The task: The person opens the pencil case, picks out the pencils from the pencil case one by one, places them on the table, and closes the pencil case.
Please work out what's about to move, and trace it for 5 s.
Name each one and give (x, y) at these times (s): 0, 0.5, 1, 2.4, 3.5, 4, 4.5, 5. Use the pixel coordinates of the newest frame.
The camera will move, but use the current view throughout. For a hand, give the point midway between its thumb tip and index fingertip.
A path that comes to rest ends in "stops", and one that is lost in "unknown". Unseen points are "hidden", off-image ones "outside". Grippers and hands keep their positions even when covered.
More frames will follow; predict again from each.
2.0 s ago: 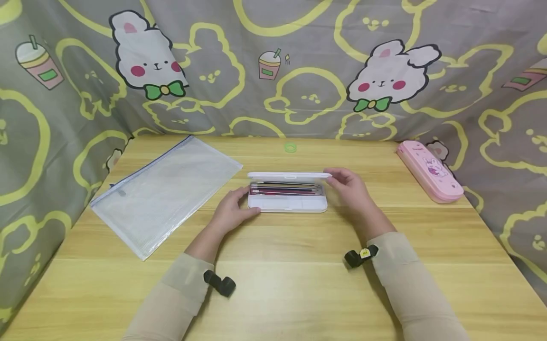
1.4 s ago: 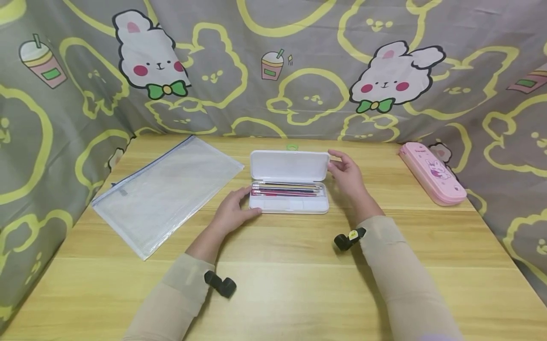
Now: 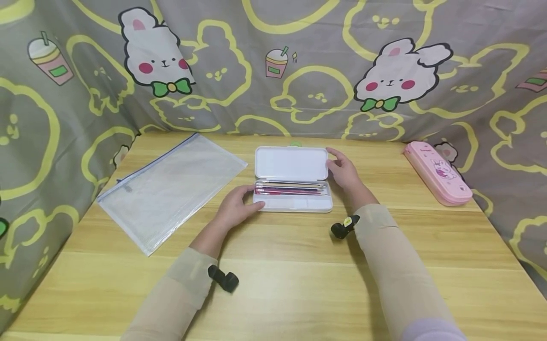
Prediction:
yellow pencil: (291, 184) (291, 184) (291, 184) (291, 184) (292, 183) (328, 179) (380, 189) (391, 194)
right hand: (329, 153) (329, 153) (328, 154) (319, 183) (318, 186) (357, 184) (407, 196) (416, 201)

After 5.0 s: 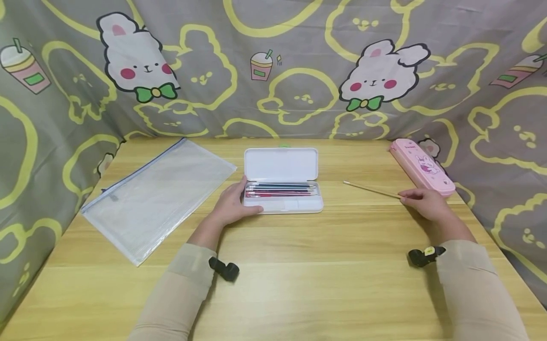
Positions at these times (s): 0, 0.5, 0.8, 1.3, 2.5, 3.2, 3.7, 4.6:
black pencil: (280, 189) (280, 189) (280, 189) (280, 189) (280, 189) (303, 179) (354, 184) (373, 196)
right hand: (402, 197) (401, 196) (387, 188) (329, 182) (304, 189) (331, 181) (381, 189) (399, 203)

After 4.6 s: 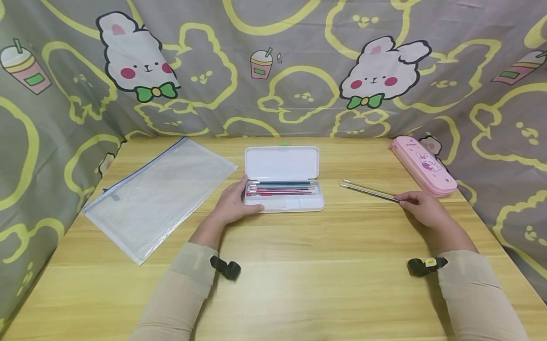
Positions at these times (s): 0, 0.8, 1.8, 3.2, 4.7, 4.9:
red pencil: (281, 191) (281, 191) (281, 191) (282, 188) (372, 199) (372, 198)
right hand: (400, 201) (375, 187) (306, 189) (305, 189) (396, 207) (396, 207)

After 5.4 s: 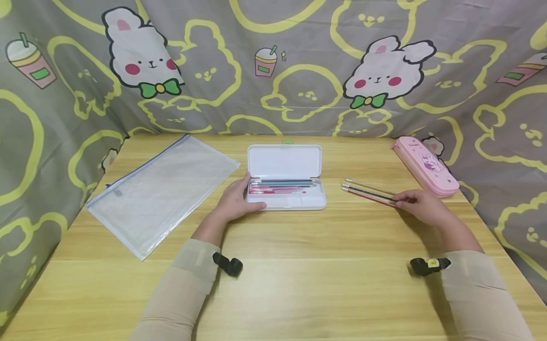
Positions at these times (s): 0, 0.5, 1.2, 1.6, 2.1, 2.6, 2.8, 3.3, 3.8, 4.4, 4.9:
teal pencil: hidden hidden (285, 186) (285, 186) (284, 186) (286, 184) (286, 185) (291, 184) (330, 183) (375, 199) (382, 205)
right hand: (396, 202) (356, 187) (314, 184) (312, 186) (312, 185) (314, 182) (311, 183) (317, 184) (357, 187) (407, 208) (410, 216)

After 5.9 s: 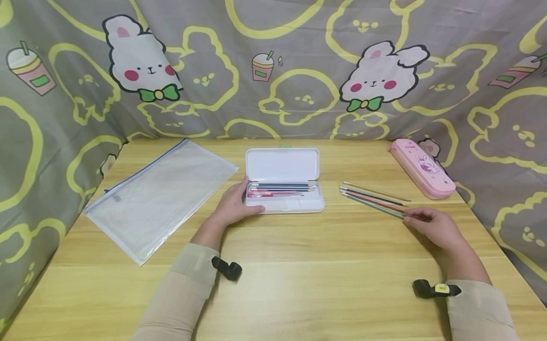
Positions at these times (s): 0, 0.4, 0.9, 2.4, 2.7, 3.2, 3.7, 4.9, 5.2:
teal pencil: (281, 185) (281, 185) (281, 185) (281, 185) (282, 186) (285, 185) (316, 181) (374, 208) (374, 209)
right hand: (406, 216) (369, 198) (317, 186) (305, 191) (303, 191) (310, 187) (340, 186) (397, 220) (397, 220)

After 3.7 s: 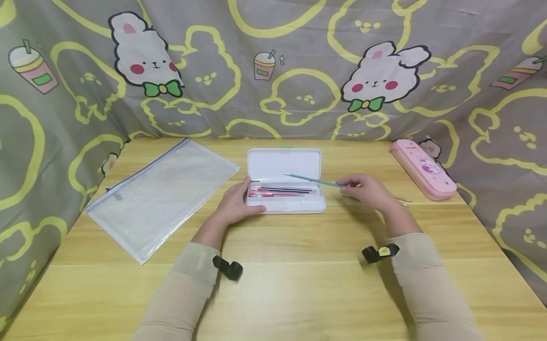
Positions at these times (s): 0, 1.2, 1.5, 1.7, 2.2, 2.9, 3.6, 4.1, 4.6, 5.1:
teal pencil: (318, 181) (375, 208) stops
dark blue pencil: (283, 189) (283, 189) (283, 189) (283, 189) (283, 189) (283, 189) (283, 188) (283, 188) (295, 185) (343, 194)
right hand: (341, 186) (398, 220) (398, 220) (397, 219) (359, 195) (306, 188) (303, 190) (304, 190) (320, 190) (365, 201)

